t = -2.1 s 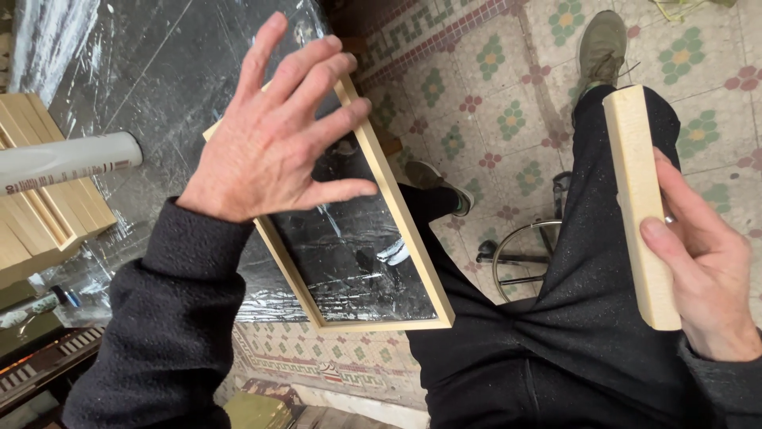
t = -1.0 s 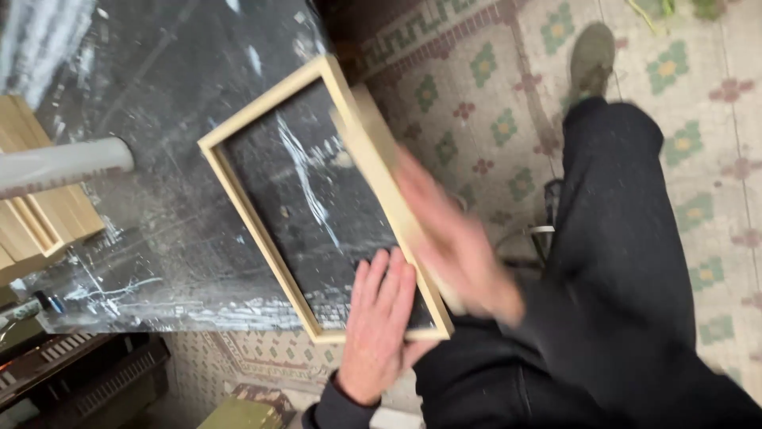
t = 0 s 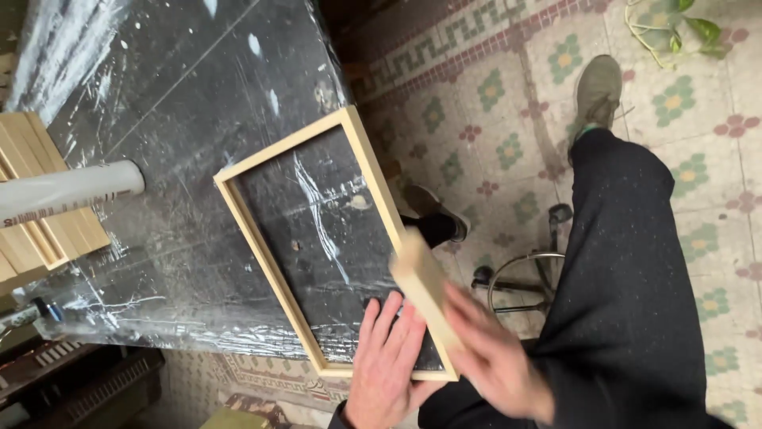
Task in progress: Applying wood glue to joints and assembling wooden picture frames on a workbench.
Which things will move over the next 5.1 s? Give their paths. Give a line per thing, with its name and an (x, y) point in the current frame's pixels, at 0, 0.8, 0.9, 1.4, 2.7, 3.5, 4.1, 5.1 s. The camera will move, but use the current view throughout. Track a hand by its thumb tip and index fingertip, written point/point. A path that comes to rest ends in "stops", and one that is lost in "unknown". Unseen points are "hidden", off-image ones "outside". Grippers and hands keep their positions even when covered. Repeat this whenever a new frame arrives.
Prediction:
light wooden picture frame: (336, 248) (337, 238) (336, 256) (339, 257) (332, 260) (344, 261) (337, 265) outside
wooden sanding block: (431, 300) (381, 156) (430, 301) (452, 342) (416, 263) (362, 115) (435, 67) (320, 401)
left hand: (451, 368)/(417, 303) (452, 372)/(418, 305) (451, 370)/(417, 304) (451, 371)/(416, 304) (452, 371)/(415, 305) (456, 378)/(421, 309) (455, 380)/(421, 331) outside
right hand: (446, 327)/(442, 282) (415, 237)/(410, 187) (449, 329)/(443, 287) (455, 338)/(447, 296) (439, 296)/(434, 252) (392, 176)/(384, 120) (442, 82)/(459, 6) (395, 333)/(365, 275)

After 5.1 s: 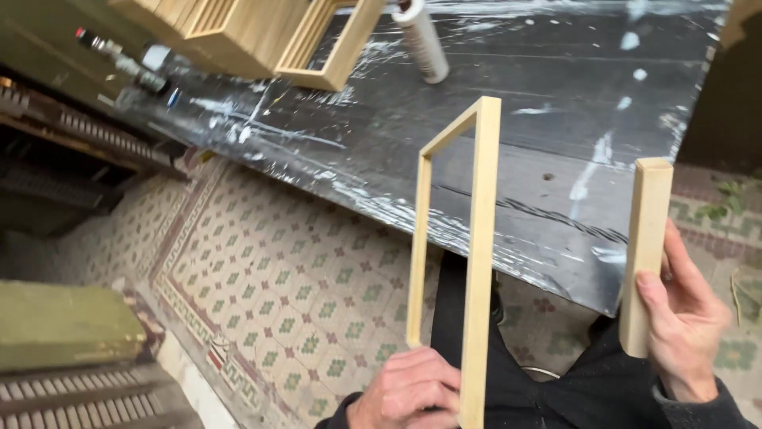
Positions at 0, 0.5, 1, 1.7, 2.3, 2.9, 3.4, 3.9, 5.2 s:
light wooden picture frame: (452, 268) (245, 96) (312, 61) (374, 65) hidden hidden hidden hidden hidden
wooden sanding block: (645, 256) (558, 235) (553, 164) stops
white glue bottle with brown nozzle: (421, 39) (421, 39) (421, 39) (421, 39) (421, 39) (421, 39) (421, 39) (421, 39) (475, 107)
short stack of wooden frames: (330, 39) (330, 39) (330, 39) (357, 60) (353, 53) (432, 167) (425, 104) (427, 60) (364, 61)
light wooden picture frame: hidden hidden hidden (195, 35) (195, 35) (195, 35) (195, 35) (195, 35) (300, 137)
left hand: (458, 411)/(445, 400) (293, 183)/(285, 181) (320, 132)/(318, 123) (335, 63)/(341, 71) (326, 114)/(330, 92) (375, 188)/(379, 174) (362, 157)/(361, 109) (383, 80)/(397, 96) (351, 229)/(344, 216)
right hand: (640, 275)/(672, 228) (610, 290)/(602, 250) unknown

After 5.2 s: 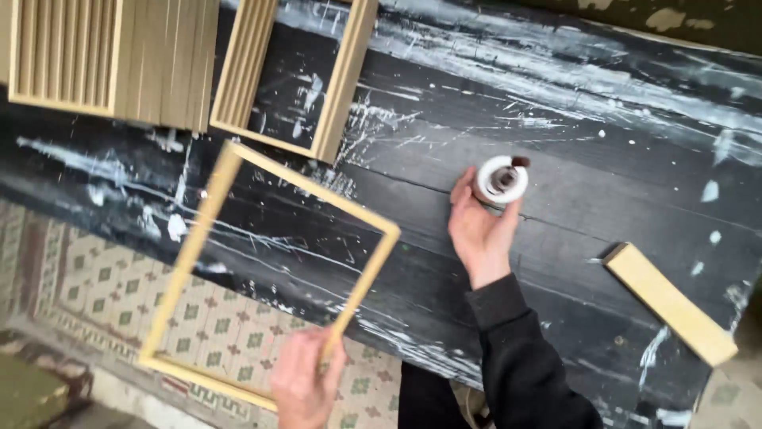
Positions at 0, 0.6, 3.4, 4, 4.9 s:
white glue bottle with brown nozzle: (499, 185) outside hidden outside outside
light wooden picture frame: (272, 280) (463, 356) (494, 417) (476, 380) (517, 407)
left hand: (340, 338)/(329, 328) (430, 373)/(430, 363) (543, 380)/(543, 380) (552, 378)/(552, 370) (558, 392)/(579, 384)
right hand: (537, 193)/(475, 171) outside/(733, 310) unknown

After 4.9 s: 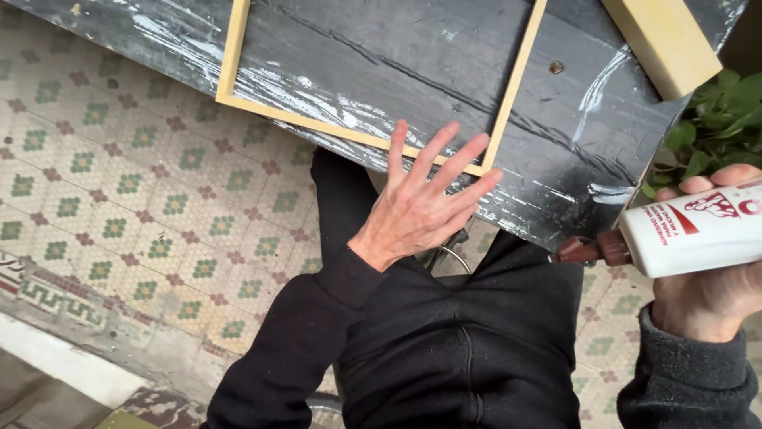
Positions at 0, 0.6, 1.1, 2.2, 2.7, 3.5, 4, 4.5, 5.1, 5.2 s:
white glue bottle with brown nozzle: (697, 229) (725, 246) (680, 168) (589, 163) (584, 158) (675, 220) (716, 247) (700, 244) (681, 239) (685, 239)
light wooden picture frame: (381, 54) (386, 40) (429, 85) (429, 101) (427, 102) (437, 82) (435, 65) (432, 63) (420, 56) (426, 53)
left hand: (473, 206)/(499, 171) (461, 164)/(473, 98) (438, 188)/(432, 130) (503, 185)/(467, 126) (479, 173)/(465, 126) (495, 194)/(511, 166) (492, 203)/(523, 178) (506, 197)/(505, 152) (519, 190)/(483, 115) (515, 188)/(481, 113)
right hand: outside/(720, 206) outside outside/(749, 134) (615, 196)/(603, 132) (584, 187)/(585, 136) unknown

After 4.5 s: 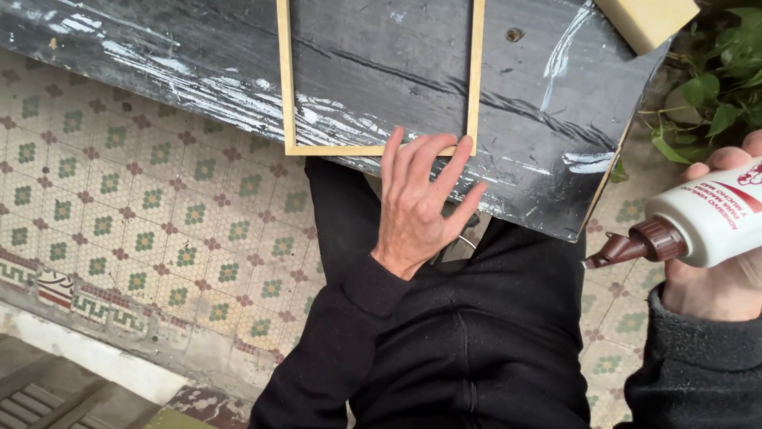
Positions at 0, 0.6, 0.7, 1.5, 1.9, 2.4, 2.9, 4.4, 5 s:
white glue bottle with brown nozzle: (714, 214) (692, 210) (696, 210) (701, 217) (695, 213) (695, 215) (687, 213) (633, 140) (606, 160)
light wooden picture frame: (381, 60) (368, 55) (370, 51) (383, 30) (376, 31) (377, 33) (372, 26) (369, 101) (371, 108)
left hand: (480, 185)/(469, 140) (495, 177)/(441, 105) (489, 176)/(434, 105) (477, 192)/(446, 134) (486, 191)/(455, 140) (488, 177)/(448, 133) (475, 186)/(455, 139) (469, 202)/(451, 152) (501, 194)/(463, 139)
right hand: outside/(747, 181) (751, 192)/(713, 187) (759, 192)/(718, 187) outside/(746, 178) outside/(737, 178) outside/(729, 174) (761, 196)/(720, 175) outside/(704, 113) (685, 195)/(634, 129)

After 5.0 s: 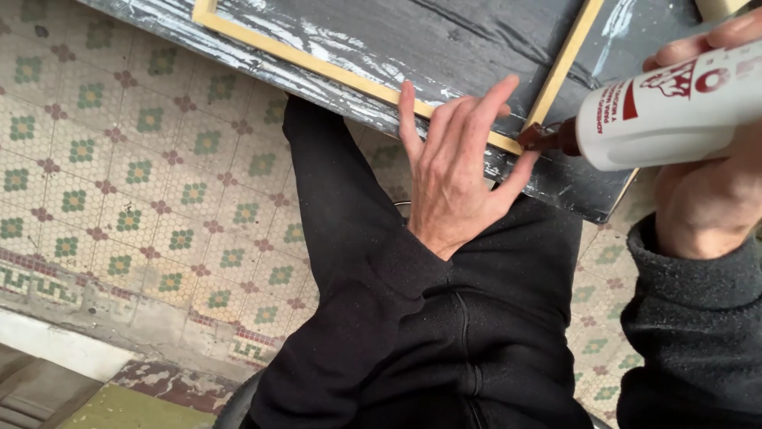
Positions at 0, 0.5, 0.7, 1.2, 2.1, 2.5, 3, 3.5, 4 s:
white glue bottle with brown nozzle: (673, 110) (645, 120) (637, 116) (625, 109) (679, 161) hidden hidden hidden (759, 197)
light wooden picture frame: (399, 36) (415, 34) (424, 37) (431, 47) (444, 29) (441, 6) outside outside outside
left hand: (533, 151)/(510, 77) (528, 154)/(498, 70) (526, 150)/(497, 71) (516, 146)/(496, 66) (516, 137)/(511, 67) (526, 175)/(548, 119) (508, 180)/(553, 149) (515, 170)/(536, 144) (497, 207)/(520, 176)
right hand: outside/(704, 77) (686, 157)/(662, 77) (624, 145)/(633, 67) (619, 148)/(621, 80) (670, 106)/(689, 14) unknown

